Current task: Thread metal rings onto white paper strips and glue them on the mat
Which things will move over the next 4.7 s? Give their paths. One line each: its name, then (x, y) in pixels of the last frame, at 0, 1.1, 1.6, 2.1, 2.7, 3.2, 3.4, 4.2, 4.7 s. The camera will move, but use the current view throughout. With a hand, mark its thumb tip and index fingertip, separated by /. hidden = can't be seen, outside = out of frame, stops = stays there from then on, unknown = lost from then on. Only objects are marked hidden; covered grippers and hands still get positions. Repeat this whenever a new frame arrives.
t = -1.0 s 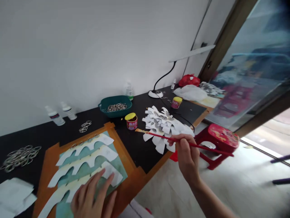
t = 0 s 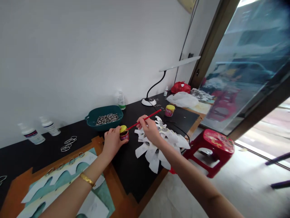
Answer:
red-handled glue brush: (143, 120) (151, 134) (145, 117) (153, 51) (129, 182) (122, 211) (122, 214) outside outside
left hand: (125, 138)/(121, 128) (110, 186)/(117, 175) unknown
right hand: (139, 118)/(137, 123) (153, 134)/(154, 133) (154, 124)/(155, 120) (180, 69)/(178, 68) (134, 174)/(129, 179) (119, 205)/(110, 212) (115, 212)/outside outside outside

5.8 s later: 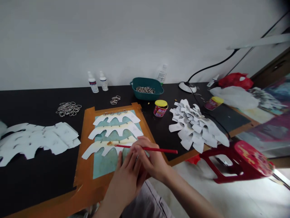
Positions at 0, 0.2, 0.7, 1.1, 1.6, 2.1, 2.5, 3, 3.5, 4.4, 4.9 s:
red-handled glue brush: (142, 148) (154, 151) (129, 146) (147, 145) (123, 146) (219, 120) (237, 123) (198, 106) (192, 111) (187, 98) (218, 104)
left hand: (144, 171)/(143, 156) (144, 171)/(143, 155) (145, 172)/(145, 156) (116, 168)/(119, 157) (107, 167)/(106, 157) unknown
right hand: (139, 147)/(134, 153) (147, 148)/(141, 153) (126, 145)/(122, 151) (144, 144)/(139, 151) (121, 146)/(115, 151) (228, 114)/(207, 119) (247, 118)/(230, 122) (193, 101)/(187, 107) (188, 107)/(183, 110) (183, 94)/(179, 100) (221, 97)/(210, 107)

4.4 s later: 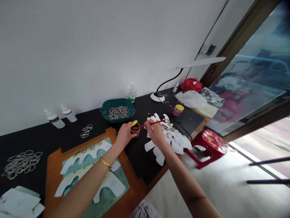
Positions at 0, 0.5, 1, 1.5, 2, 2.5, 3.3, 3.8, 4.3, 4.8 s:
red-handled glue brush: (150, 124) (171, 130) (133, 144) (87, 160) (85, 161) (100, 150) (96, 161) (110, 149) (100, 157) (115, 143)
left hand: (135, 135)/(135, 123) (136, 135)/(134, 123) (80, 160)/(83, 155) (61, 172)/(66, 168) (63, 171)/(68, 168) (64, 172)/(68, 168) (81, 173)/(83, 162) stops
right hand: (146, 122)/(145, 127) (171, 125)/(167, 132) unknown

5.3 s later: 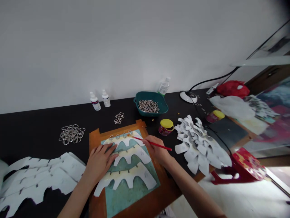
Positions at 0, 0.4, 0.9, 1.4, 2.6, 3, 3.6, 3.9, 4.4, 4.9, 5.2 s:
red-handled glue brush: (149, 142) (158, 136) (169, 154) (168, 164) (146, 159) (153, 160) (201, 170) (176, 174) (177, 167) stops
metal D-ring: hidden hidden hidden hidden hidden hidden hidden (118, 121) (136, 136) (136, 145) (137, 146)
left hand: (116, 154)/(117, 145) (116, 154)/(117, 145) (115, 155)/(115, 147) (133, 170)/(131, 159) (124, 174)/(119, 161) (124, 173)/(119, 161) (116, 159)/(116, 158) (120, 123)/(119, 124) (137, 135)/(135, 135) (140, 143)/(136, 143) (141, 144)/(136, 144)
right hand: (145, 140)/(145, 146) (152, 133)/(150, 138) (164, 150)/(159, 155) (162, 161)/(159, 168) (136, 159)/(136, 165) (141, 160)/(140, 165) (201, 170)/(195, 164) (177, 175)/(173, 171) (179, 169)/(175, 165) stops

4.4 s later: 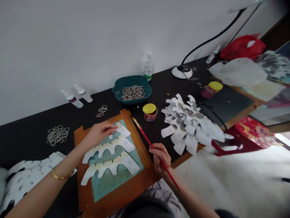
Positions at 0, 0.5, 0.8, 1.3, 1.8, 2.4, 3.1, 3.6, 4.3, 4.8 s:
red-handled glue brush: (155, 153) (156, 152) (156, 153) (156, 153) (156, 153) (154, 153) (136, 146) stops
metal D-ring: (116, 128) (116, 137) stops
left hand: (115, 128)/(116, 127) (120, 135)/(118, 134) (121, 135)/(118, 136) (120, 134)/(117, 137) (119, 136)/(119, 138) (117, 137)/(119, 138) (115, 136)/(119, 136) (116, 135)/(119, 137) (115, 137)/(120, 138) (115, 137)/(119, 138)
right hand: (155, 155)/(150, 152) (155, 154)/(149, 151) (155, 153)/(149, 151) (154, 153)/(148, 151) (153, 153)/(148, 151) (153, 155)/(147, 151) (134, 154)/(126, 151) stops

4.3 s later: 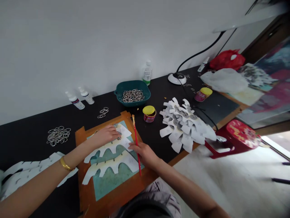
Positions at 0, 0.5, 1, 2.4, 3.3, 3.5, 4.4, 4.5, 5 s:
metal D-ring: hidden hidden (100, 116) (111, 142) stops
metal D-ring: hidden hidden hidden hidden hidden hidden (67, 133) (67, 133) (103, 144)
left hand: (116, 137)/(121, 137) (117, 137)/(120, 137) (102, 118)/(104, 116) (114, 138)/(114, 142) (113, 144)/(113, 140) (110, 139)/(111, 136) (71, 127)/(64, 131) (73, 126)/(67, 129) (105, 143)/(104, 143)

